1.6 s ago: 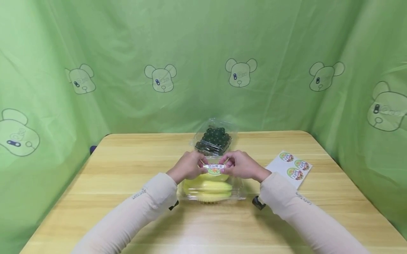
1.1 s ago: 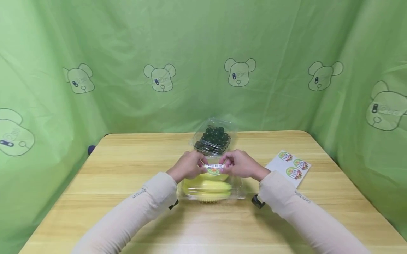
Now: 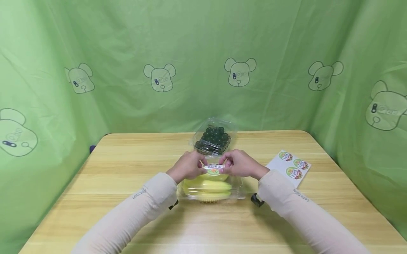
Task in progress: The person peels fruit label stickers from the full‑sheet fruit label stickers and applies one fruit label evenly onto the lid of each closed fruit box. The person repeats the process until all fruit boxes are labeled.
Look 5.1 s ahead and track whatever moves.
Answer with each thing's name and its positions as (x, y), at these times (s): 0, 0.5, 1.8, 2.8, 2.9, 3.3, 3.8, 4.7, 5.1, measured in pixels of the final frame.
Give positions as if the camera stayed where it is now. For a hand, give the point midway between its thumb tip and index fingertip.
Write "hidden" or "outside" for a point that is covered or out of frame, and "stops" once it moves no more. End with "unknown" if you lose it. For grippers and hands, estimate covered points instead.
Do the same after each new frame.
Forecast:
left hand: (218, 169) (218, 170) (217, 170) (209, 156) (203, 153) (187, 152) (184, 158) (187, 165) (191, 167)
right hand: (229, 169) (230, 169) (229, 169) (238, 157) (241, 155) (250, 152) (255, 155) (251, 165) (257, 168)

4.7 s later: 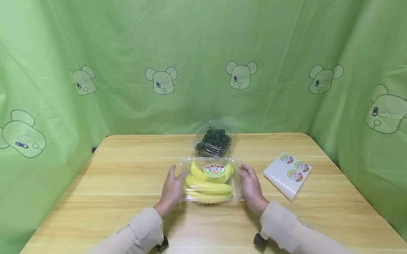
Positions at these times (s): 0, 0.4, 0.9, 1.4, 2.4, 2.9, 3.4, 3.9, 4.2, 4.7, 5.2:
oval fruit label sticker: (214, 171) (215, 170) (215, 170) (214, 170) (212, 170) (212, 168) (212, 165) (211, 158) (210, 153) (206, 147) (201, 142)
clear plastic box of bananas: (212, 181) (211, 182) (211, 182) (211, 182) (210, 181) (209, 180) (209, 177) (207, 170) (206, 164) (202, 158) (198, 153)
left hand: (188, 167) (192, 169) (192, 169) (192, 169) (191, 168) (190, 167) (190, 163) (188, 156) (186, 152) (181, 145) (176, 141)

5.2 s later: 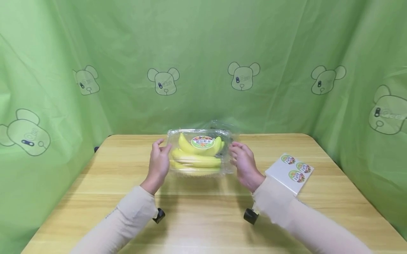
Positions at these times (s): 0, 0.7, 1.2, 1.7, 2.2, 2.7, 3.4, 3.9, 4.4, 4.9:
oval fruit label sticker: (202, 142) (194, 136) (188, 133) (182, 132) (176, 132) (174, 134) (169, 134) (168, 139) (168, 142) (168, 144)
clear plastic box of bananas: (199, 153) (192, 148) (185, 145) (180, 142) (174, 144) (172, 144) (167, 145) (166, 149) (166, 152) (166, 154)
left hand: (178, 141) (169, 136) (163, 135) (158, 136) (155, 139) (153, 142) (149, 143) (149, 146) (150, 149) (152, 151)
right hand: (241, 145) (232, 138) (225, 135) (217, 134) (211, 135) (207, 139) (201, 141) (200, 146) (199, 149) (198, 151)

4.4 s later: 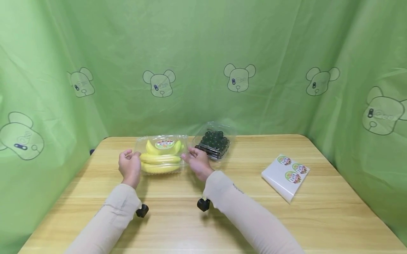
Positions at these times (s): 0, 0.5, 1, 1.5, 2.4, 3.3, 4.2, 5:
left hand: (146, 151) (148, 153) (148, 153) (149, 152) (149, 149) (151, 147) (169, 139) (201, 149)
right hand: (196, 151) (195, 152) (194, 154) (194, 155) (193, 153) (194, 153) (212, 152) (223, 149)

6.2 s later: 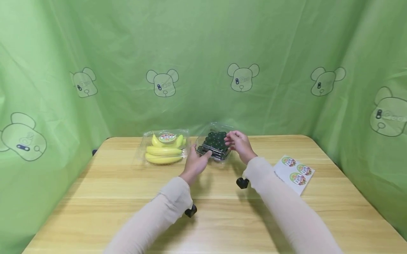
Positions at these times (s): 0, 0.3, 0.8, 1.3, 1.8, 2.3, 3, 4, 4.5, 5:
left hand: (212, 146) (214, 149) (218, 151) (224, 151) unknown
right hand: (237, 134) (240, 132) (244, 130) (245, 131) (243, 133) (241, 136) (247, 136) (253, 137) stops

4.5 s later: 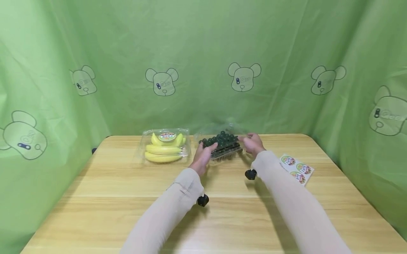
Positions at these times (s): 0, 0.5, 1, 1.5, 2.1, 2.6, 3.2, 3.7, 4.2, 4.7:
clear plastic box of dark grapes: (221, 142) (222, 142) (222, 141) (223, 141) (222, 141) (221, 143) (222, 144) (221, 146) (221, 148) (221, 151)
right hand: (253, 135) (253, 135) (253, 134) (254, 134) (254, 135) (254, 137) (256, 139) (257, 139) (257, 142) (257, 147)

